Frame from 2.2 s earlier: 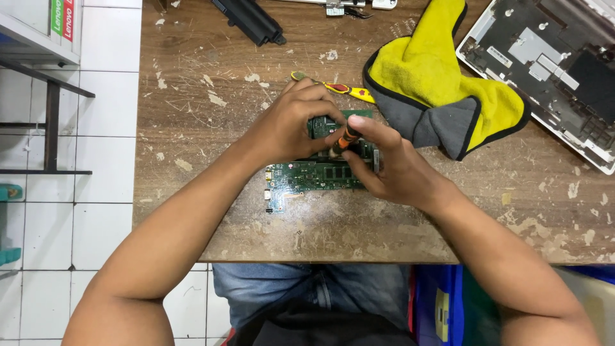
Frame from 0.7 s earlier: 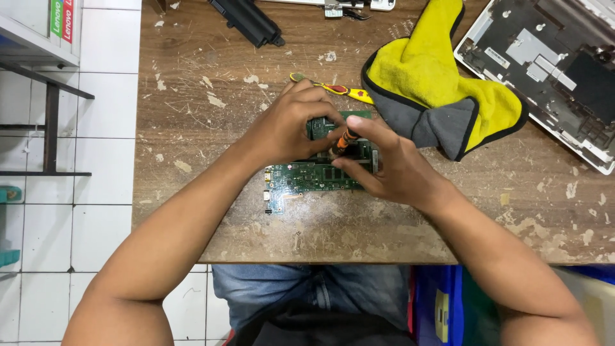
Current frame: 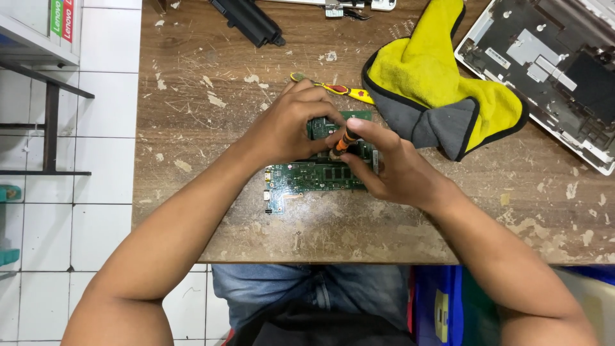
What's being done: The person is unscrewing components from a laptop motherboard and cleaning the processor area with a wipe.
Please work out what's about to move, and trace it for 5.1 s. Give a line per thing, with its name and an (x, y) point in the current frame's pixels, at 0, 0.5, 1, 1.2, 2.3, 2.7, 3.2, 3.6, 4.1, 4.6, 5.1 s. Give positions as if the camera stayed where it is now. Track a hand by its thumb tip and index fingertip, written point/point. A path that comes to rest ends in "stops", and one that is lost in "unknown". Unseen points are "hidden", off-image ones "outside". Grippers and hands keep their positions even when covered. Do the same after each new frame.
orange and black screwdriver: (346, 140) (346, 144) (346, 143) (347, 139) (401, 89) (400, 90) (404, 92) (405, 103) (405, 104) (400, 101) (377, 109)
left hand: (333, 143)/(340, 126) (333, 141)/(339, 125) (336, 143)/(339, 127) (335, 143)/(339, 127) (351, 150)/(343, 141) (348, 144)/(343, 138) (342, 139)/(337, 139) (350, 141)/(344, 136) (350, 147)/(344, 136) (337, 148)/(339, 140) (325, 141)/(338, 135)
right hand: (350, 162)/(356, 123) (333, 163)/(344, 121) (339, 159)/(345, 126) (348, 158)/(354, 117) (381, 103)/(439, 51) (378, 106)/(438, 52) (382, 105)/(440, 51) (376, 105)/(415, 81) (388, 98)/(416, 82) (385, 105)/(442, 58) (364, 116)/(399, 76)

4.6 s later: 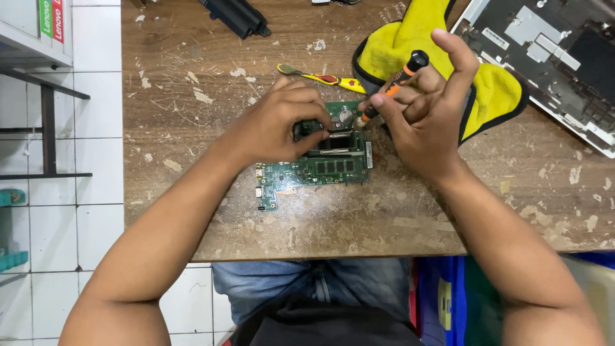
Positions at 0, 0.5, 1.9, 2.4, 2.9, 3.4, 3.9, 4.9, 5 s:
orange and black screwdriver: (390, 89) (365, 99) (322, 120) (327, 122) (326, 120) (328, 111) (332, 116) (331, 124) (331, 129)
left hand: (328, 141)/(330, 132) (316, 134)/(328, 128) (310, 136)/(327, 123) (313, 133)/(324, 129) (310, 136)/(324, 127) (306, 134)/(319, 129) (305, 129)/(318, 125) (305, 122)/(323, 119) (306, 121)/(325, 119)
right hand: (376, 94)/(432, 41) (353, 107)/(386, 64) (310, 135)/(317, 94) (316, 139)/(319, 100) (317, 139)/(318, 100) (319, 135)/(325, 80) (317, 139)/(327, 95) (327, 143)/(335, 107) (325, 144)/(331, 111)

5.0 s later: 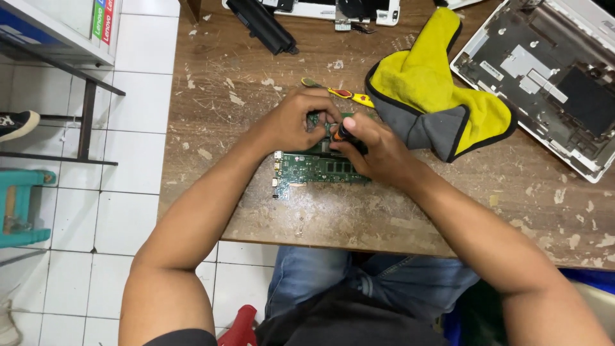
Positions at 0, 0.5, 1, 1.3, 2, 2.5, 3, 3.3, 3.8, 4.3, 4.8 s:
orange and black screwdriver: (341, 133) (340, 136) (340, 121) (333, 119) (333, 121) (331, 120) (332, 117) (337, 124) (334, 116) (339, 112) (342, 112)
left hand: (320, 125)/(337, 125) (328, 117)/(338, 123) (324, 119)/(330, 124) (320, 115)/(325, 121) (316, 110)/(320, 117) (315, 111)/(333, 100) (332, 126)/(331, 103) (339, 135)/(335, 122) (337, 127)/(330, 111) (335, 120)/(334, 107) (334, 119)/(340, 109)
right hand: (335, 146)/(342, 117) (333, 150)/(341, 126) (338, 139)/(334, 103) (327, 132)/(321, 98) (324, 137)/(330, 102) (323, 136)/(329, 101) (335, 135)/(337, 99) (326, 136)/(333, 127) (322, 146)/(332, 128) (326, 139)/(328, 125) (327, 144)/(328, 118)

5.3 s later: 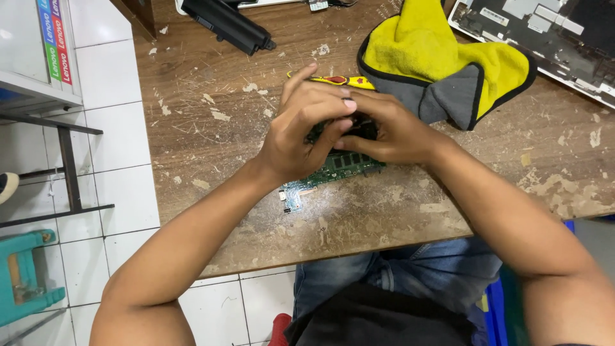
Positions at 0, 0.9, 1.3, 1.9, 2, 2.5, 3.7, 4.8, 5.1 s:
left hand: (350, 122)/(346, 111) (339, 121)/(345, 111) (344, 131)/(336, 112) (345, 123)/(350, 106) (346, 122)/(349, 105) (350, 123)/(343, 108) (321, 121)/(323, 111) (328, 153)/(322, 140) (328, 156)/(323, 139)
right hand: (332, 148)/(319, 101) (337, 134)/(332, 124) (337, 133)/(334, 119) (340, 134)/(336, 132) (338, 135)/(336, 129) (334, 142)/(335, 119) (342, 128)/(358, 73) (339, 134)/(352, 82) (345, 129)/(355, 73)

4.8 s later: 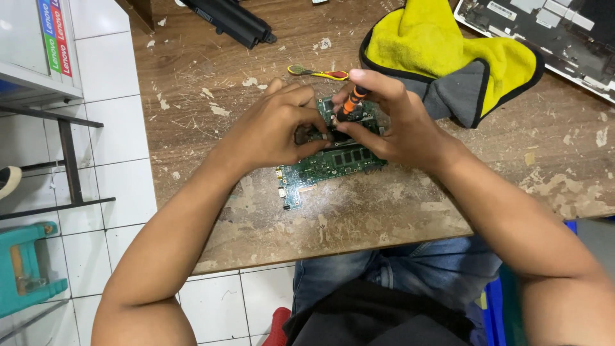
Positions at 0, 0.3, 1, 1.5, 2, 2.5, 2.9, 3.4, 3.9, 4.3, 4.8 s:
orange and black screwdriver: (351, 102) (352, 98) (350, 101) (347, 102) (348, 99) (383, 64) (384, 66) (384, 76) (386, 81) (387, 90) (394, 84)
left hand: (329, 149)/(323, 136) (329, 152)/(324, 135) (328, 151)/(322, 133) (327, 152)/(322, 132) (327, 151)/(322, 132) (335, 144)/(326, 128) (339, 137)/(332, 124) (335, 126)/(330, 117) (339, 123)/(333, 110) (346, 135)/(341, 124) (347, 152)/(346, 132)
right hand: (340, 130)/(355, 77) (347, 125)/(358, 68) (347, 122)/(354, 74) (336, 131)/(350, 80) (345, 123)/(353, 76) (363, 91)/(416, 17) (363, 87)/(414, 15) (363, 95)/(400, 24) (366, 103)/(395, 36) (373, 115)/(381, 52) (384, 107)/(387, 50)

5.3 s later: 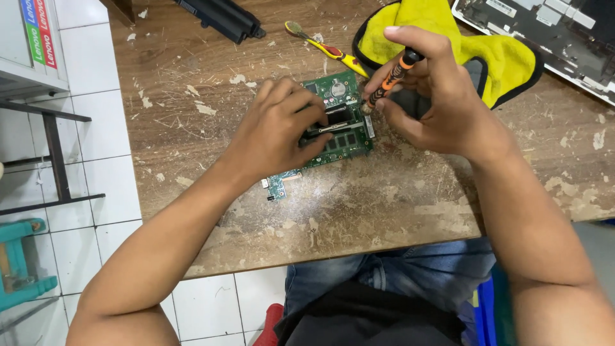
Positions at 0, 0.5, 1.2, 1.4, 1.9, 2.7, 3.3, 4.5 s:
orange and black screwdriver: (390, 81) (375, 89) (365, 96) (362, 98) (355, 114) (344, 116) (350, 109) (351, 108)
left hand: (331, 137)/(322, 125) (326, 144)/(313, 132) (325, 150)/(331, 116) (325, 150)/(330, 114) (331, 147)/(331, 125) (328, 142)/(332, 121) (332, 142)/(323, 129) (332, 142)/(326, 121)
right hand: (381, 101)/(391, 39) (363, 114)/(372, 49) (354, 121)/(364, 63) (350, 122)/(360, 64) (343, 132)/(353, 97) (349, 135)/(337, 98) (343, 132)/(347, 90) (341, 134)/(350, 91)

